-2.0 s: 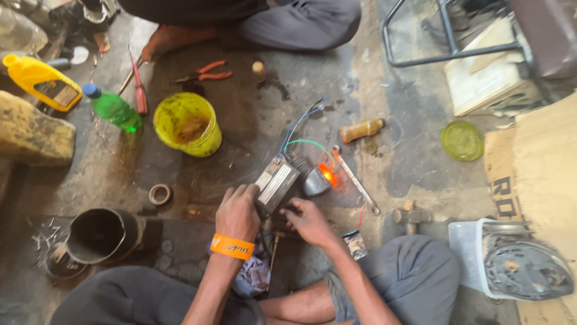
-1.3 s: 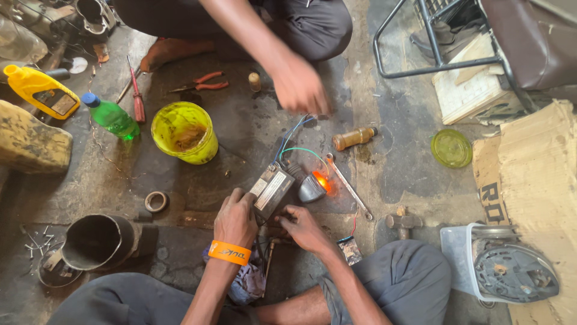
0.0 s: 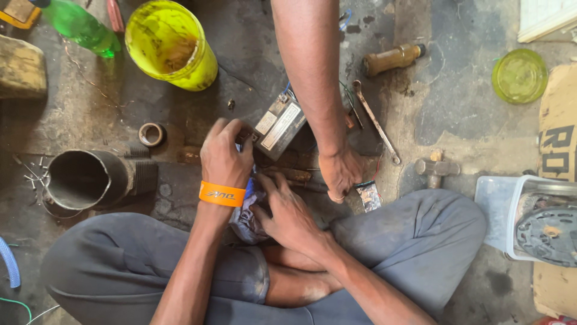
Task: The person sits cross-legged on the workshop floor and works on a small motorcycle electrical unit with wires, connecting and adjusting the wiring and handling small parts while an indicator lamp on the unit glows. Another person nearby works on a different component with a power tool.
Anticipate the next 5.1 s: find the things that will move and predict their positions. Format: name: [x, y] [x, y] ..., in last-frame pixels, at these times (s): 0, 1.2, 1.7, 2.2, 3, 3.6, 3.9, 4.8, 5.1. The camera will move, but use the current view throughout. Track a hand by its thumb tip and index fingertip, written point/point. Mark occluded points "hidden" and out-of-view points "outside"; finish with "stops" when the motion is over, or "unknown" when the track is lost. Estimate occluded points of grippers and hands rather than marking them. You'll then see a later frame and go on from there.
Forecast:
small black electrical component: hidden [277, 166] [283, 167] [306, 161] hidden hidden [314, 152] [314, 157] [313, 157]
left hand: [247, 137]/[245, 132] [280, 165]/[281, 134] [286, 169]/[290, 150] [297, 161]/[302, 145] [305, 163]/[311, 142] [317, 150]/[306, 119] [303, 145]/[298, 124] [302, 158]/[304, 136] [304, 152]/[302, 132]
right hand: [255, 209]/[260, 172] [287, 169]/[279, 165] [295, 161]/[294, 165] [306, 150]/[309, 160] [300, 28]/[306, 12] [338, 140]/[334, 135] [317, 150]/[311, 144] [312, 157]/[307, 153] [312, 154]/[304, 151]

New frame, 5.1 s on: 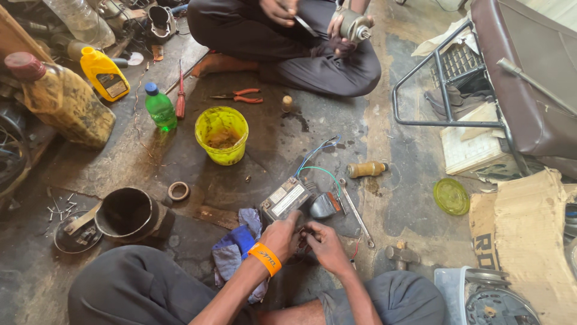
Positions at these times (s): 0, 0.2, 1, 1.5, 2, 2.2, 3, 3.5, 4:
left hand: [297, 232]/[298, 215] [297, 235]/[299, 215] [296, 237]/[298, 223] [298, 240]/[304, 222] [299, 241]/[302, 231] [298, 241]/[303, 227] [298, 233]/[299, 233] [306, 237]/[306, 245] [306, 237]/[300, 238]
right hand: [303, 235]/[296, 232] [304, 234]/[299, 231] [303, 231]/[307, 240] [307, 229]/[313, 240] [302, 232]/[310, 244] [305, 231]/[309, 245] [308, 235]/[305, 229] [310, 232]/[312, 239] [310, 227]/[317, 239]

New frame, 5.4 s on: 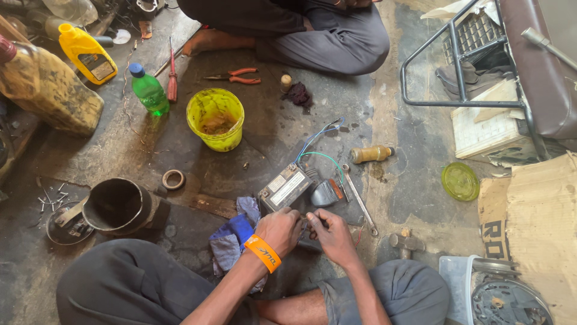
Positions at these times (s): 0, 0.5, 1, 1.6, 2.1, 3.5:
left hand: [301, 223]/[296, 223] [301, 226]/[297, 224] [298, 223]/[295, 222] [299, 225]/[297, 221] [299, 222]/[297, 222] [316, 218]/[317, 213]
right hand: [309, 215]/[311, 227] [308, 216]/[309, 226] [308, 214]/[308, 222] [306, 221]/[305, 221] [309, 211]/[311, 216] [315, 189]/[316, 194]

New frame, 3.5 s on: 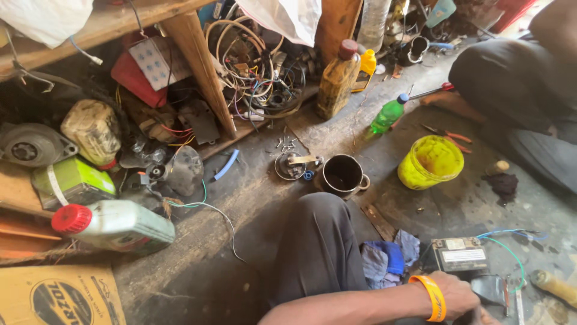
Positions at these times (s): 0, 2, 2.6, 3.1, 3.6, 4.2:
thin dark blue wire: hidden hidden [451, 304] [443, 306] [441, 306] [439, 308]
left hand: [463, 310]/[464, 306] [452, 260]/[450, 251] [435, 255]/[432, 246] [425, 254]/[435, 254] [422, 260]/[422, 261] [427, 257]/[433, 256]
right hand: [468, 282]/[465, 287] [453, 299]/[453, 287] [443, 316]/[436, 324] [439, 316]/outside [437, 319]/[434, 324] [434, 320]/outside

